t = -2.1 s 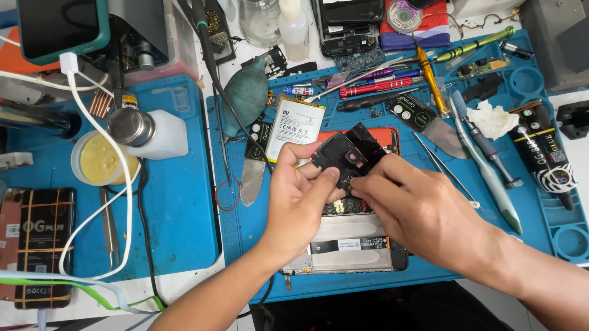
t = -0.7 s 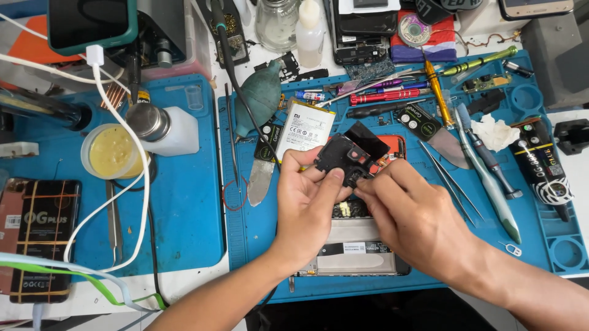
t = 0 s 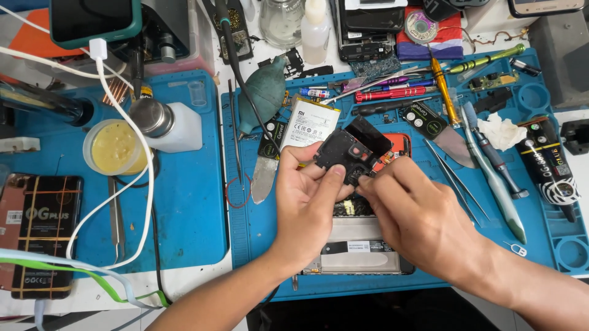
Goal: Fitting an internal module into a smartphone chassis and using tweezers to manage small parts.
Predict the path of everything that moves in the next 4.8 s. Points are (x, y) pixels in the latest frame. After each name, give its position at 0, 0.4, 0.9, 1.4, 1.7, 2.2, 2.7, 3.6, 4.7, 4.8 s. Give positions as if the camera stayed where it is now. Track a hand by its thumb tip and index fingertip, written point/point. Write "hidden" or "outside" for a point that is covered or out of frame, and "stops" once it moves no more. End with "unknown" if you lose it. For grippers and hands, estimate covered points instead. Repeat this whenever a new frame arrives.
black plastic phone motherboard cover: (352, 152) (350, 153) (365, 164) (366, 172) (365, 174) stops
thin white-handled pry tool: hidden hidden (492, 194) (478, 207) stops
left hand: (340, 169)/(322, 156) (339, 169)/(321, 155) (355, 176)/(351, 151) (357, 178)/(360, 150) (358, 180)/(362, 156) (358, 181)/(363, 159) stops
right hand: (368, 189)/(379, 199) (365, 189)/(376, 194) (383, 192)/(385, 197) (373, 202)/(374, 199) (375, 205)/(367, 202) (381, 203)/(368, 202) (388, 204)/(367, 202) (386, 206)/(367, 202) (385, 210)/(371, 207) (389, 209)/(373, 207)

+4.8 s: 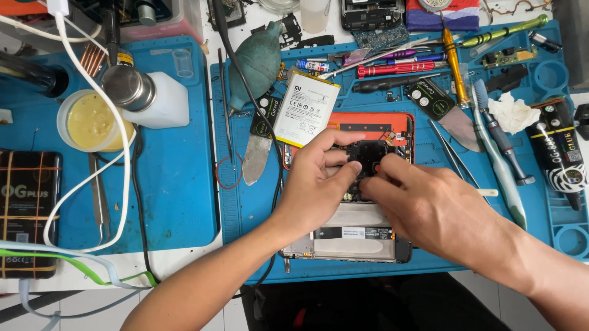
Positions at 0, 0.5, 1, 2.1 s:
right hand: (390, 193)/(373, 190) (386, 194)/(374, 194) (384, 193)/(374, 192) (400, 196)/(382, 200)

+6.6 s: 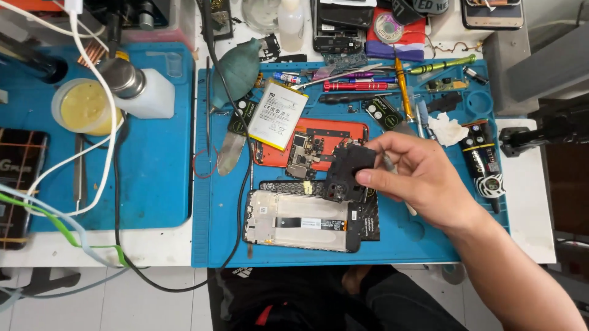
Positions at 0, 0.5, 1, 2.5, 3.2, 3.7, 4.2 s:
black plastic phone motherboard cover: (349, 172) (355, 170) (350, 161) (311, 144) (309, 145) stops
thin white-handled pry tool: (399, 186) (400, 191) (397, 183) (365, 182) (350, 186) (344, 181) (351, 186)
right hand: (364, 180)/(360, 162) (368, 173)/(368, 161) (361, 163)/(364, 155) (346, 185)/(337, 169) (328, 185)/(322, 172) (326, 182)/(320, 170) (333, 188)/(325, 175)

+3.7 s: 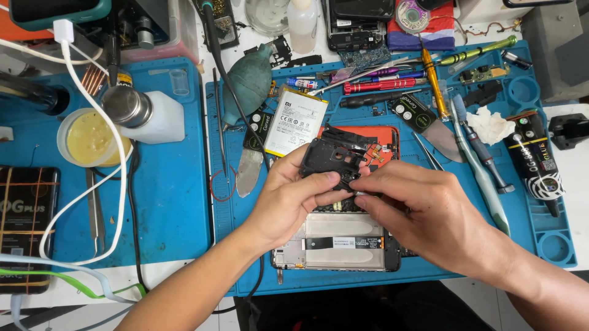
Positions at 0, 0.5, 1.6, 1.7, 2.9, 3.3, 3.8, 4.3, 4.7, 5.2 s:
thin white-handled pry tool: (382, 199) (392, 205) (361, 196) (360, 197) hidden hidden hidden (479, 198) (439, 171) (432, 169)
left hand: (338, 179)/(346, 153) (337, 180)/(344, 157) (338, 180)/(343, 155) (339, 181)/(345, 155) (340, 185)/(348, 165) (338, 183)/(346, 162) (343, 186)/(350, 165) (341, 183)/(347, 162) stops
right hand: (361, 200)/(353, 187) (371, 208)/(361, 193) (366, 203)/(353, 190) (366, 203)/(353, 190) (372, 209)/(353, 197) (365, 209)/(349, 193) (375, 206)/(355, 198) (383, 203)/(356, 195) (374, 196)/(372, 197) (377, 184)/(355, 189)

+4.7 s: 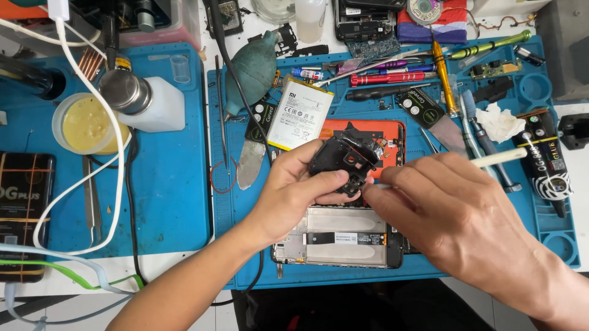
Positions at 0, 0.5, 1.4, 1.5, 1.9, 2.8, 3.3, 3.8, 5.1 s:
thin white-handled pry tool: (451, 167) (443, 165) (447, 167) (444, 168) (451, 173) (441, 167) (435, 160) (428, 146) hidden
left hand: (346, 176)/(353, 156) (345, 176)/(350, 155) (344, 178)/(350, 156) (344, 180)/(352, 156) (343, 178)/(352, 155) (341, 177)/(346, 158) (343, 176)/(346, 155) (347, 180)/(347, 167) (337, 180)/(339, 162)
right hand: (382, 191)/(379, 193) (386, 180)/(362, 184) (374, 194)/(362, 189) (373, 193)/(359, 189) (375, 193)/(361, 186) (369, 199)/(358, 193) (363, 195)/(356, 193) (360, 188)/(375, 200) (476, 179)/(455, 140)

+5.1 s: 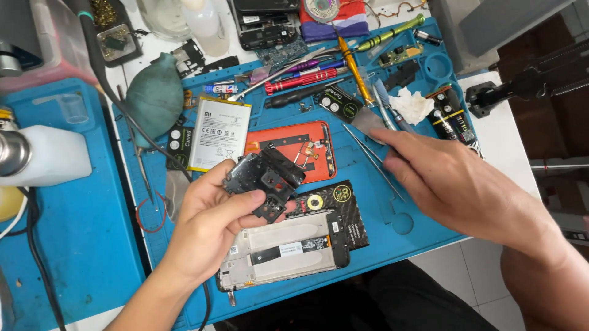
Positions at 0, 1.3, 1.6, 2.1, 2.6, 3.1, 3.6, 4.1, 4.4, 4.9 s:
left hand: (262, 197)/(265, 176) (264, 197)/(270, 172) (263, 197)/(268, 176) (263, 197)/(269, 168) (264, 198)/(272, 169) (263, 198)/(271, 169) (263, 198)/(270, 168) (264, 199)/(271, 170) (265, 200)/(272, 167) (265, 198)/(273, 166)
right hand: (392, 168)/(370, 133) (388, 176)/(368, 161) (387, 172)/(371, 160) (377, 173)/(363, 157) (381, 168)/(376, 156) (377, 173)/(376, 168) (375, 172)/(372, 166) (375, 170)/(372, 160) (374, 169)/(369, 157) (389, 161)/(368, 156)

